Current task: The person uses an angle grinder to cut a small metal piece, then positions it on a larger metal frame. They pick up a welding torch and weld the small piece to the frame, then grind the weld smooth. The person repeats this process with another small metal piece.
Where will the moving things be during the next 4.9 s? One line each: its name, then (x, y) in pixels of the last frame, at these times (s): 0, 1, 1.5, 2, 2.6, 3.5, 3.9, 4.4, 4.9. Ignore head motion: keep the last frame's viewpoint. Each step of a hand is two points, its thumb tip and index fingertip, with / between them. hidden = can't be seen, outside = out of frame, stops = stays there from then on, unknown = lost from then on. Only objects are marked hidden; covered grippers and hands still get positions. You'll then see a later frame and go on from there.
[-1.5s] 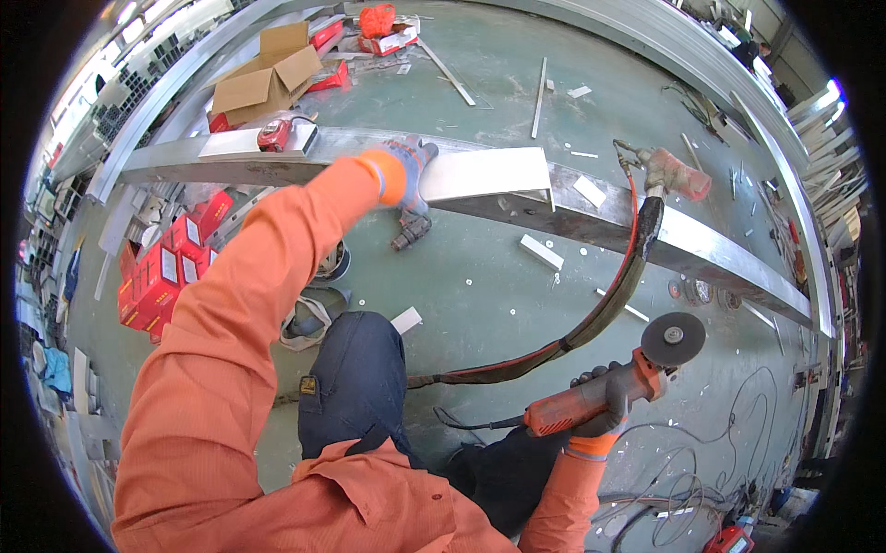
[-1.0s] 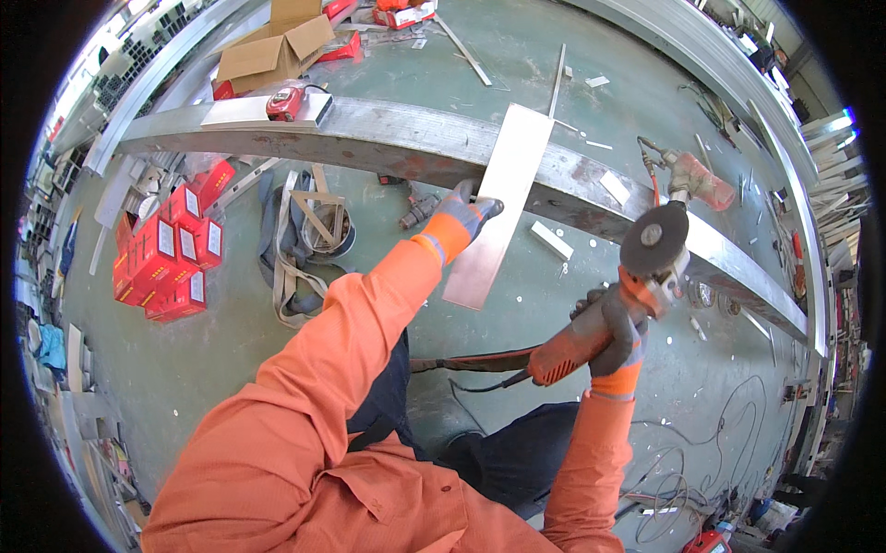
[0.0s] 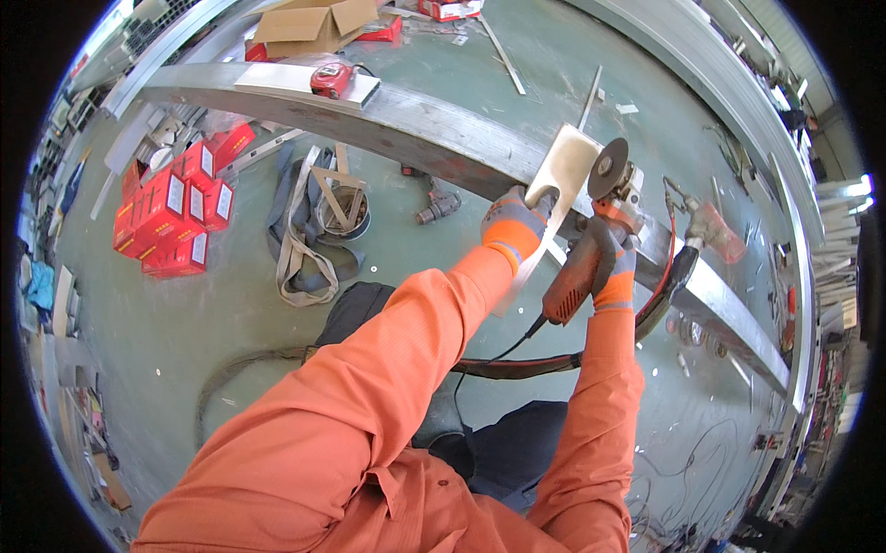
orange angle grinder: (595, 243) (598, 243) (599, 243) (598, 241) (599, 240) (598, 239) (600, 239) (599, 239) (621, 311)
right hand: (597, 222)/(599, 215) (597, 223)/(598, 218) (598, 222)/(595, 218) (600, 218)/(595, 216) (599, 219)/(598, 215) (596, 220)/(597, 214) (599, 220)/(598, 215) (595, 219)/(595, 214) (638, 298)/(625, 285)

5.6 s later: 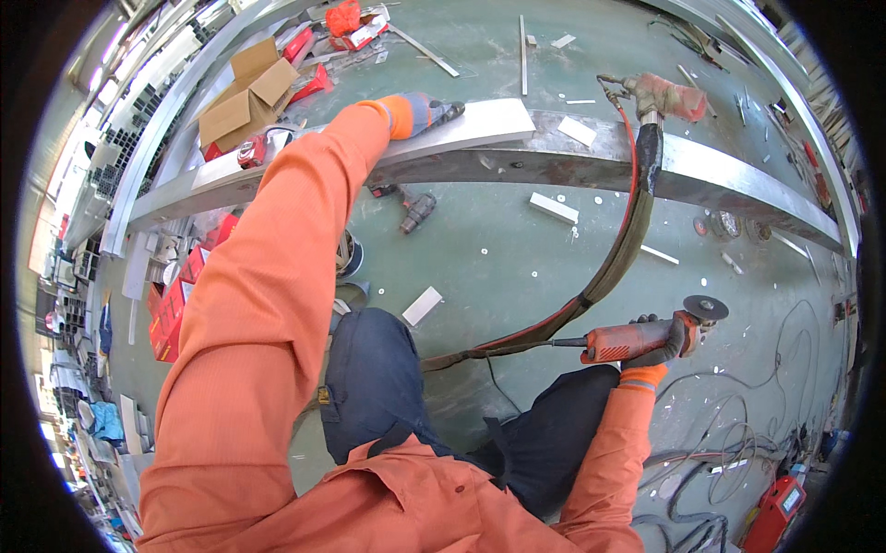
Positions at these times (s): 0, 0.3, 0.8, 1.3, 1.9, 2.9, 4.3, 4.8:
orange angle grinder: (651, 336) (643, 331) (643, 329) (649, 318) (621, 342) hidden (615, 340) (615, 340)
short rectangular aluminium tube: (443, 133) (430, 130) (418, 128) (418, 128) (418, 128) (510, 290) (409, 134) (400, 133)
left hand: (446, 117)/(437, 112) (452, 106)/(434, 83) (601, 361)/(586, 330) (595, 345)/(599, 316) (393, 249)/(380, 191) (510, 325)/(523, 287) (416, 161)/(401, 112) (314, 154)/(282, 123)
right hand: (678, 321)/(655, 317) (670, 314)/(652, 312) (669, 314)/(656, 313) (646, 302)/(635, 302) (593, 351)/(593, 355) (582, 204)/(602, 177) (608, 126)/(613, 110) (449, 158)/(438, 99)

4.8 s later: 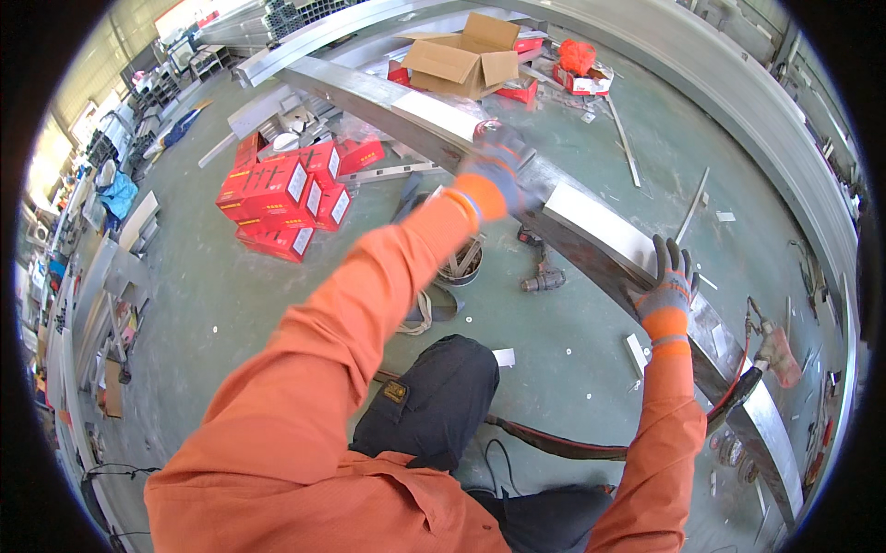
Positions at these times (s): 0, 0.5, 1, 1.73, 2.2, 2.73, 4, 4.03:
short rectangular aluminium tube: (613, 236) (622, 243) (624, 235) (434, 107) (456, 115) stops
short rectangular aluminium tube: (446, 118) (483, 133) (424, 161) (310, 416) (352, 264) (610, 251) (646, 251) (648, 253)
red tape measure: (486, 133) hidden hidden hidden (336, 275) (571, 300) hidden hidden
left hand: (553, 197)/(544, 144) (476, 136)/(490, 114) (391, 188)/(391, 148) (320, 432)/(303, 414) (347, 283)/(341, 255) (595, 264)/(589, 246) (516, 166)/(529, 157) (514, 166)/(531, 160)
right hand: (634, 291)/(663, 242) (627, 296)/(655, 237) (643, 275)/(652, 235) (462, 136)/(490, 101) (689, 270)/(712, 241) (579, 368)/(623, 332) (652, 321)/(683, 294) (652, 320)/(683, 295)

